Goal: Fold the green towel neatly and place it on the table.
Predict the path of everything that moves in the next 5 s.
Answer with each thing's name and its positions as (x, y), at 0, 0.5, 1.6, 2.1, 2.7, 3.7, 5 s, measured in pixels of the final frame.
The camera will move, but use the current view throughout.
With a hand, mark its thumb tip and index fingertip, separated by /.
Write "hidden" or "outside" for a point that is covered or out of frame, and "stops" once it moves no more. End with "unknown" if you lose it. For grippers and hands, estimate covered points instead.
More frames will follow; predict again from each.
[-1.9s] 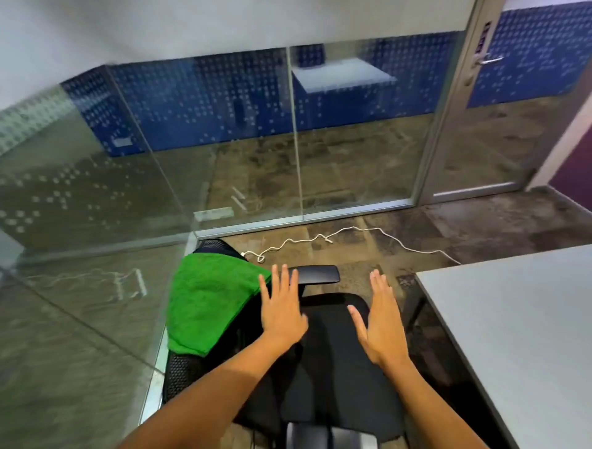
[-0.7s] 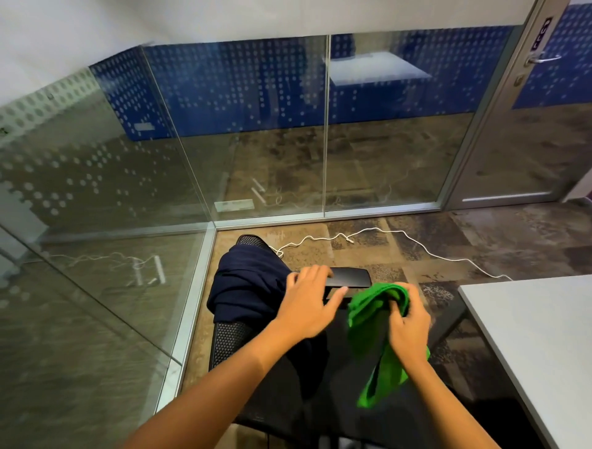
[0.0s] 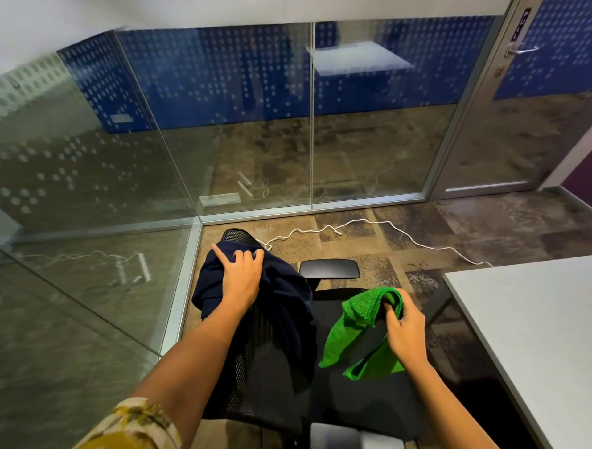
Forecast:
green towel: (365, 329) (393, 318) outside outside outside outside outside
dark blue hoodie: (266, 292) (287, 240) outside outside outside outside outside
left hand: (245, 280)/(250, 255) (270, 222)/(259, 189) outside outside outside outside outside
right hand: (388, 304)/(383, 294) (420, 291)/(416, 284) outside outside outside outside outside

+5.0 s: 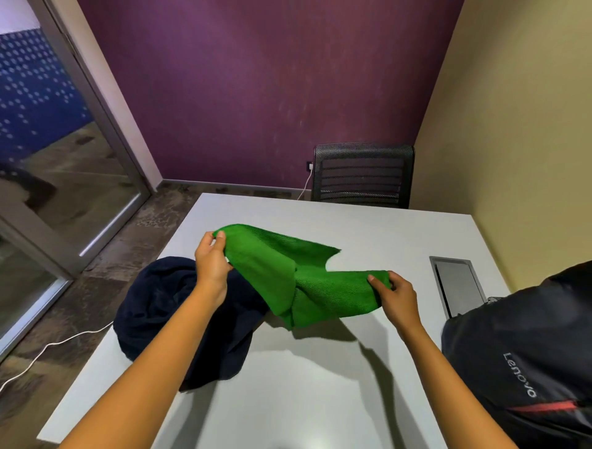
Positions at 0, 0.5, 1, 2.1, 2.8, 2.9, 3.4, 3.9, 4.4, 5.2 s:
green towel: (296, 282) (275, 311) (297, 310) (317, 291) (326, 281) (327, 286) (324, 304) (319, 309) (306, 277) (328, 270)
left hand: (221, 233)/(229, 236) (284, 238)/(285, 251) (255, 217)/(261, 228) (240, 229)/(244, 235) (310, 235)/(316, 241) (312, 236)/(317, 241) (319, 251)/(325, 246) (326, 259)/(324, 246) (288, 231)/(296, 226) (294, 200)/(300, 203)
right hand: (373, 280)/(379, 293) (297, 296)/(307, 256) (327, 292)/(326, 289) (397, 237)/(397, 238) (341, 246)/(347, 243) (336, 247)/(343, 245) (331, 250)/(327, 246) (322, 250)/(325, 247) (351, 268)/(357, 260) (367, 215)/(369, 214)

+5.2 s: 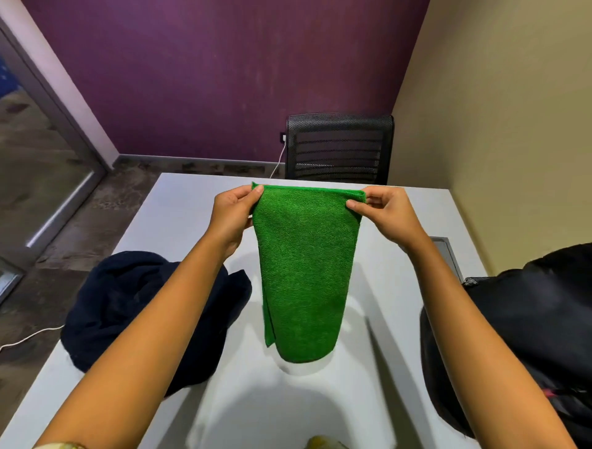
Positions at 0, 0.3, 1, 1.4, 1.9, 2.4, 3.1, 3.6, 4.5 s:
green towel: (305, 268) (318, 196) (311, 281) (313, 315) (313, 335) (315, 325) (319, 220) (318, 303) (317, 311)
left hand: (263, 189)/(270, 192) (273, 155)/(281, 157) (278, 333)/(281, 331) (273, 381)/(275, 378) (277, 326)/(271, 323) (287, 314)/(286, 318) (288, 228)/(287, 224) (288, 332)/(285, 341) (301, 305)/(292, 303)
right hand: (348, 205)/(350, 203) (359, 166)/(360, 162) (346, 348)/(341, 342) (352, 388)/(348, 379) (341, 334)/(352, 328) (340, 314)/(341, 317) (351, 236)/(351, 233) (348, 356)/(349, 352) (333, 297)/(347, 301)

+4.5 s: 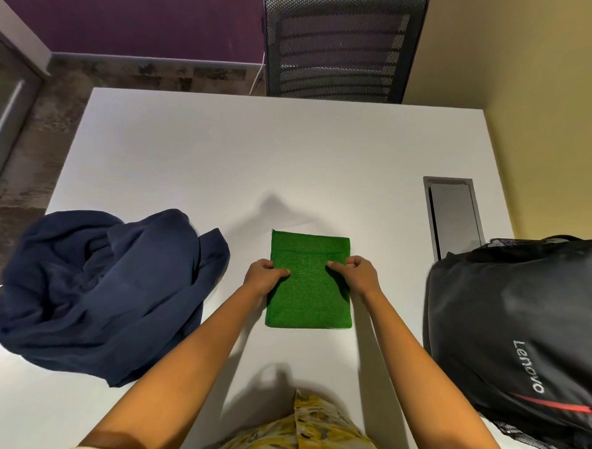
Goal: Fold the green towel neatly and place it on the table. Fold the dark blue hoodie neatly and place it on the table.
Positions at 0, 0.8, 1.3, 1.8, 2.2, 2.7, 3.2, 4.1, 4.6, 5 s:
green towel: (309, 280) (308, 265) (311, 264) (314, 261) (324, 258) (371, 226) (395, 210) (391, 250) stops
dark blue hoodie: (109, 292) (109, 292) (109, 292) (109, 292) (109, 292) (109, 292) (109, 292) (109, 292) (118, 288) (157, 320)
left hand: (289, 273)/(279, 270) (284, 244)/(278, 248) (286, 255)/(282, 250) (287, 265)/(268, 262) (280, 265)/(277, 260) (298, 294)/(284, 238) (298, 295)/(283, 237) (250, 306)/(248, 286) (161, 334)/(155, 316) (230, 389)/(202, 401)
right hand: (328, 263)/(345, 267) (339, 242)/(340, 246) (343, 244)/(341, 255) (335, 256)/(363, 245) (285, 280)/(325, 254) (331, 250)/(372, 218) (358, 235)/(394, 204) (317, 282)/(327, 259) (257, 308)/(256, 284) (220, 307)/(250, 292)

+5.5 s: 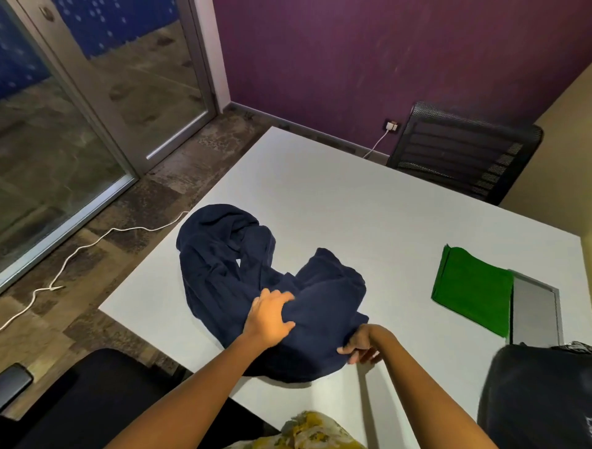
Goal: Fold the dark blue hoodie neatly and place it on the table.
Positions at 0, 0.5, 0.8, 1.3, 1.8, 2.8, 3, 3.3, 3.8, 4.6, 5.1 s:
dark blue hoodie: (268, 296) (269, 299) (263, 302) (275, 308) (276, 290) (280, 217) (279, 254) (283, 273) (281, 226) (320, 102) (317, 232)
left hand: (293, 321)/(294, 303) (307, 333)/(275, 344) (322, 291)/(311, 282) (302, 286)/(310, 281) (285, 226)/(280, 200) (163, 123)/(143, 127) (212, 220)/(178, 205) (205, 247)/(205, 259) (233, 109)/(247, 115) (209, 51)/(224, 49) (227, 289)/(241, 287)
right hand: (348, 351)/(355, 350) (347, 290)/(353, 300) (306, 300)/(309, 282) (317, 278)/(324, 238) (319, 184)/(328, 193) (413, 107)/(412, 128) (373, 217)/(378, 194) (376, 219)/(383, 219) (356, 113)/(339, 118) (441, 72)/(443, 63) (387, 299)/(378, 284)

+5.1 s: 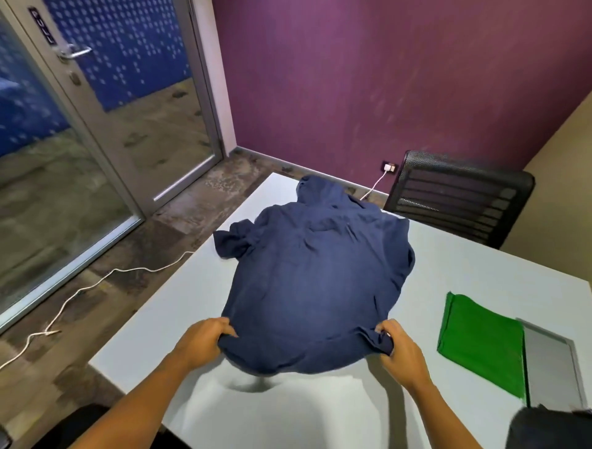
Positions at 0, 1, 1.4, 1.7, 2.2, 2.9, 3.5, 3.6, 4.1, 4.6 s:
dark blue hoodie: (316, 278) (317, 315) (325, 314) (325, 314) (325, 314) (328, 310) (335, 315) (336, 319) (334, 320) (328, 322)
left hand: (222, 345)/(235, 343) (199, 432)/(213, 419) (229, 396)/(213, 412) (210, 326)/(203, 339) (209, 263)/(210, 267) (198, 209)/(199, 214) (234, 291)/(247, 287) (234, 301)/(248, 293) (236, 293)/(235, 279) (223, 289)/(215, 295)
right hand: (389, 356)/(378, 340) (443, 445)/outside (397, 392)/(394, 382) (322, 326)/(323, 316) (258, 320)/(273, 275) (259, 323)/(277, 276) (306, 282)/(304, 279) (336, 293)/(319, 290) (332, 295)/(342, 305) (322, 299)/(328, 310)

